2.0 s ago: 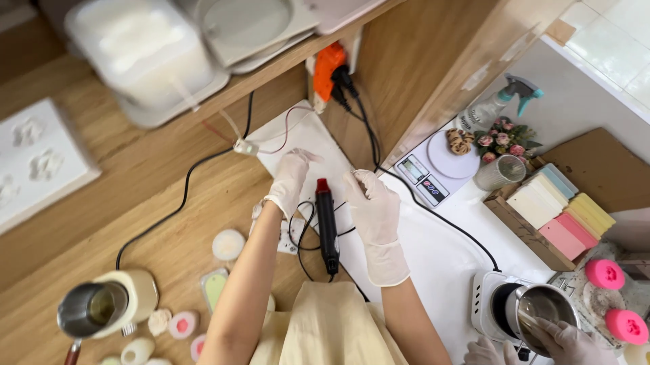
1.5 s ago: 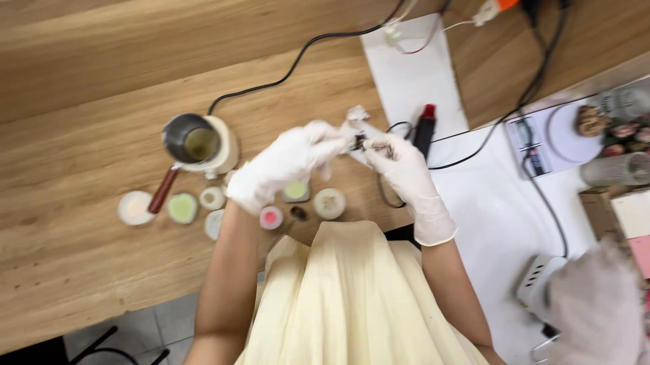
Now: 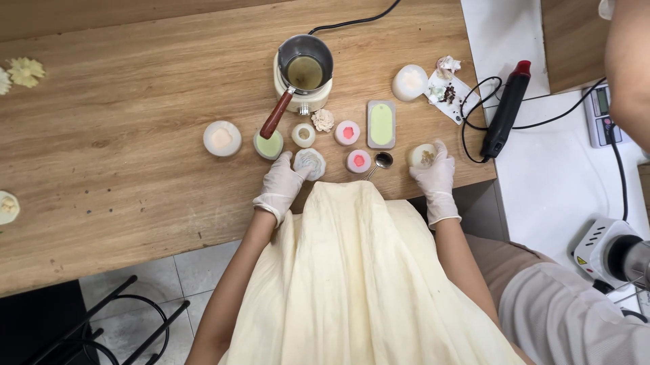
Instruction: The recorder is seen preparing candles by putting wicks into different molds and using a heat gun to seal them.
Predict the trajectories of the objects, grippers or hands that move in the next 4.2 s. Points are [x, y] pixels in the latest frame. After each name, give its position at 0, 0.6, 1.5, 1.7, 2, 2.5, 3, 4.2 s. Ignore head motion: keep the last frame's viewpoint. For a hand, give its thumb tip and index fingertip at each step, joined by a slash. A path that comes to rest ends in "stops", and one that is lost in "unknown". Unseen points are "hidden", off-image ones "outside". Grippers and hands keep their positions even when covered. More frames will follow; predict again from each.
white round silicone mold with pale flower candle: [409, 82] [414, 85] [361, 106] [332, 100] [316, 94] [331, 141] [313, 94] [392, 129]
left hand: [311, 172]/[289, 150] [286, 180]/[276, 171] [330, 130]/[310, 98] [324, 92]/[322, 75] [289, 67]/[308, 72] [323, 110]/[324, 123] [293, 67]/[305, 82] [307, 163]/[311, 169]
right hand: [410, 168]/[440, 140] [401, 100]/[433, 67] [350, 129]/[381, 76] [316, 131]/[344, 64] [339, 85]/[340, 60] [335, 118]/[335, 131] [330, 68]/[317, 78] [421, 114]/[392, 120]

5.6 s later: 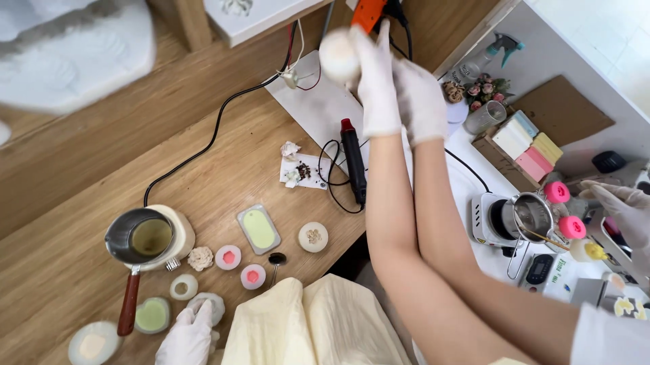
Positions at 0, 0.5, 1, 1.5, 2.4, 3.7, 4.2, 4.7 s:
white round silicone mold with pale flower candle: [340, 56] [277, 122] [266, 184] [262, 218] [269, 210] [257, 243] [226, 267] [235, 267]
left hand: [209, 305]/[206, 303] [205, 312]/[203, 313] [209, 339]/[204, 333] [215, 320]/[216, 298] [195, 278]/[196, 278] [210, 264]/[211, 279] [197, 243]/[208, 243] [216, 254]/[219, 242]
right hand: [352, 35]/[385, 24] [292, 101]/[275, 109] [276, 162]/[270, 173] [271, 192]/[266, 207] [275, 185]/[268, 194] [260, 218]/[254, 222] [222, 257]/[221, 234] [231, 255]/[228, 241]

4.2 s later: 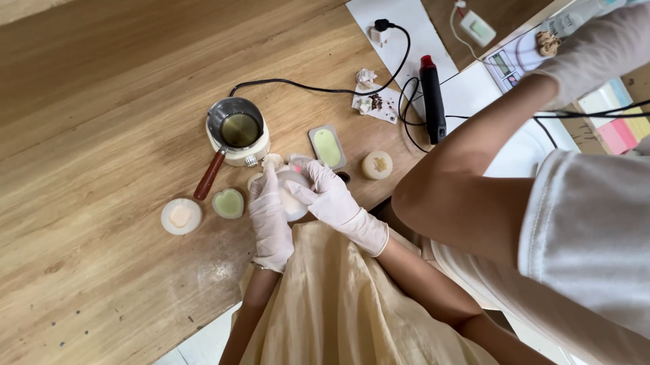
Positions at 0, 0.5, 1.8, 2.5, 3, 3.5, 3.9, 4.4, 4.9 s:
white round silicone mold with pale flower candle: [291, 196] [294, 198] [302, 197] [306, 193] [300, 188] [294, 204] [295, 211] [292, 200] [292, 203]
left hand: [270, 165]/[277, 169] [278, 182]/[280, 171] [281, 167]/[291, 170] [283, 167]/[292, 170] [289, 174]/[288, 175] [280, 176]/[287, 182] [288, 181]/[288, 189] [292, 178]/[278, 178] [283, 172]/[283, 185]
right hand: [291, 186]/[292, 163] [298, 186]/[294, 172] [311, 173]/[306, 174] [317, 167]/[309, 168] [321, 152]/[312, 140] [305, 190]/[310, 190] [306, 202]/[312, 198] [298, 192]/[291, 181] [302, 194]/[293, 182]

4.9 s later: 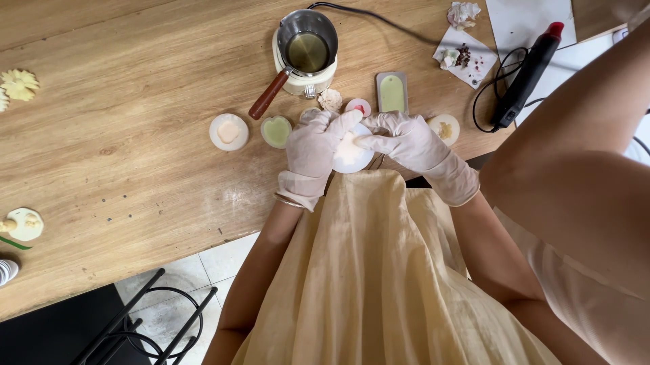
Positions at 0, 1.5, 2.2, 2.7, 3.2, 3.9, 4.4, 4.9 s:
white round silicone mold with pale flower candle: [350, 149] [355, 137] [359, 118] [357, 117] [360, 139] [360, 139] [370, 143] [369, 140]
left hand: [354, 113]/[346, 128] [346, 100]/[348, 118] [336, 96]/[337, 88] [323, 91]/[339, 107] [343, 101]/[339, 95] [350, 107]/[352, 113] [353, 110]/[358, 118] [357, 108]/[355, 129]
right hand: [363, 143]/[355, 127] [367, 123]/[362, 113] [381, 106]/[359, 98] [389, 104]/[362, 98] [374, 120]/[366, 122] [376, 125]/[367, 128] [382, 129]/[367, 121] [394, 120]/[375, 125]

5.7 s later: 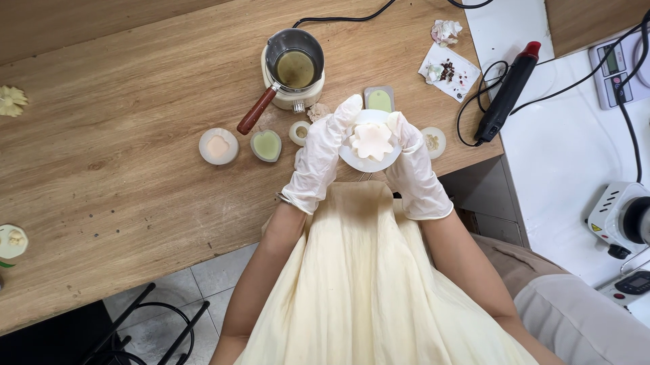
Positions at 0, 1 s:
right hand: [399, 120]/[372, 117] [396, 128]/[381, 132]

